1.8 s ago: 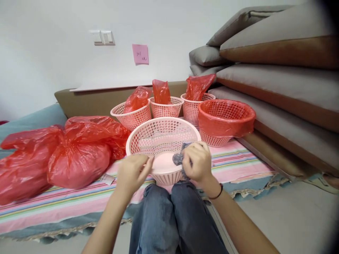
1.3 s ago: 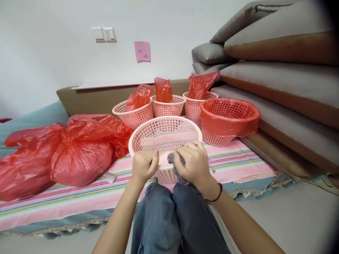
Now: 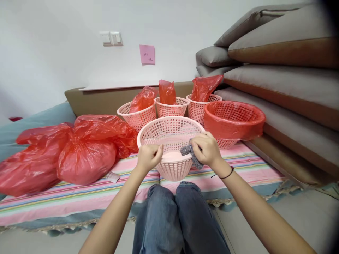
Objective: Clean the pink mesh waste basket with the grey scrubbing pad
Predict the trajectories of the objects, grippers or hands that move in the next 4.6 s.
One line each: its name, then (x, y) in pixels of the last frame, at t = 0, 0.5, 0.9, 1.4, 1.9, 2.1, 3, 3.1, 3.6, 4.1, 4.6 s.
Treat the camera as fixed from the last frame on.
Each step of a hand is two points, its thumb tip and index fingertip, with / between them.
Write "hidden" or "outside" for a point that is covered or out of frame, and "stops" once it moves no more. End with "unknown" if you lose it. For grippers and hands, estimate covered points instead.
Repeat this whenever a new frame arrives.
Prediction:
pink mesh waste basket: (172, 147) (170, 147) (168, 148) (171, 145) (171, 145) (170, 146) (169, 147) (172, 147) (170, 148) (170, 159) (174, 164)
grey scrubbing pad: (191, 152) (182, 159) (181, 154) (184, 161) (194, 146) (194, 144) (201, 141) (199, 148) (201, 143) (191, 125) (171, 119)
left hand: (163, 145)/(154, 158) (159, 142)/(152, 154) (160, 147)/(149, 158) (171, 153)/(164, 162) (165, 148)/(156, 157) (164, 149)/(155, 158) (163, 160)/(154, 170) (165, 159)/(157, 168) (166, 167)/(157, 177) (167, 190)/(161, 203) (190, 214)/(173, 213)
right hand: (193, 142)/(192, 150) (177, 146)/(179, 153) (181, 147)/(180, 151) (182, 145)/(182, 153) (194, 135)/(194, 143) (198, 133)/(193, 140) (202, 147)/(199, 139) (198, 155)/(195, 147) (202, 147)/(199, 140) (194, 128)/(186, 120) (177, 120)/(163, 115)

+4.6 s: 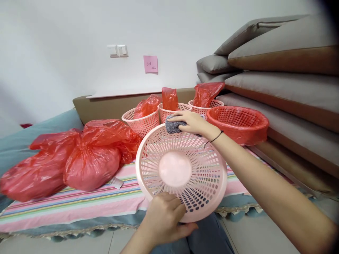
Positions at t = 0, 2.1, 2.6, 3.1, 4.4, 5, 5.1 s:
pink mesh waste basket: (179, 169) (176, 181) hidden hidden (196, 181) (194, 177) (193, 177)
grey scrubbing pad: (175, 125) (278, 208) (215, 192) (205, 189) (196, 211) (195, 206) (195, 206)
left hand: (197, 222)/(179, 220) (141, 206)/(141, 208) unknown
right hand: (181, 126)/(167, 121) (296, 207)/(274, 191) (225, 219)/(223, 183) (208, 208)/(202, 184) (198, 186)/(205, 185) (188, 188)/(187, 174) (187, 185)/(185, 171)

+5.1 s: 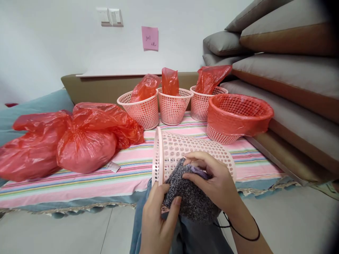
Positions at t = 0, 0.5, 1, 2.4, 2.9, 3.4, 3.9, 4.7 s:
pink mesh waste basket: (191, 164) (188, 163) (178, 158) (174, 154) (173, 153) (172, 154) (173, 156) (173, 157)
grey scrubbing pad: (191, 192) (185, 190) (174, 188) (171, 183) (167, 174) (165, 172) (168, 175) (184, 153)
left hand: (176, 194)/(176, 193) (168, 189)/(166, 202) (157, 184)/(156, 192) (153, 177)/(146, 167) (153, 174)/(153, 167) (154, 174)/(153, 167) (153, 177)/(152, 165) (154, 181)/(159, 176)
right hand: (184, 172)/(183, 158) (187, 177)/(191, 161) (195, 190)/(196, 189) (193, 177)/(193, 178) (167, 188)/(159, 177) (165, 191)/(157, 179) (169, 196)/(162, 180) (177, 156)/(180, 141)

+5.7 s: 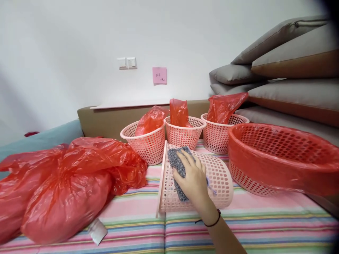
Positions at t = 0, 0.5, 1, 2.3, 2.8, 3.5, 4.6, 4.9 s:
pink mesh waste basket: (193, 181) (192, 177) (192, 175) (192, 165) (193, 164) stops
grey scrubbing pad: (181, 168) (179, 165) (181, 166) (224, 171) (222, 171) (222, 171) (207, 164) (186, 163)
right hand: (177, 168)/(176, 153) (175, 165)/(176, 150) (178, 167)/(178, 151) (222, 162)/(229, 156) (221, 162)/(229, 157) (221, 162)/(231, 158) (202, 162)/(207, 152) (181, 167)/(182, 153)

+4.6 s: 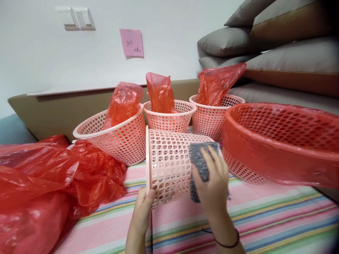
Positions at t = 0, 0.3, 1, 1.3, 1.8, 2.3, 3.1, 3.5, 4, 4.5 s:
pink mesh waste basket: (182, 166) (183, 164) (182, 162) (183, 162) (184, 161) (183, 161) (181, 168) (186, 176) (180, 174) (184, 177)
grey scrubbing pad: (202, 167) (172, 172) (211, 165) (211, 165) (177, 171) (184, 170) (212, 167) (172, 180) (208, 168) (186, 172)
left hand: (150, 188)/(156, 187) (156, 185)/(160, 185) (155, 184)/(138, 172) (155, 186)/(155, 173) (150, 187)/(149, 172) (150, 187)/(149, 173) (160, 188)/(155, 169) (150, 192)/(160, 168) (159, 182)/(151, 160) (155, 196)/(150, 163)
right hand: (195, 165)/(201, 149) (166, 179)/(165, 159) (207, 160)/(215, 148) (207, 160)/(216, 148) (170, 174)/(172, 156) (176, 173)/(179, 155) (207, 161)/(220, 145) (166, 183)/(168, 159) (204, 161)/(208, 147) (178, 172)/(182, 152)

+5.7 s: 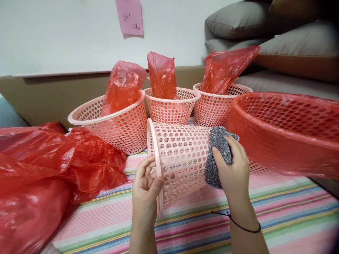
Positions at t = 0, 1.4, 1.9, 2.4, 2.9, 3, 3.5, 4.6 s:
left hand: (162, 174)/(155, 158) (170, 162)/(168, 165) (169, 163)/(168, 166) stops

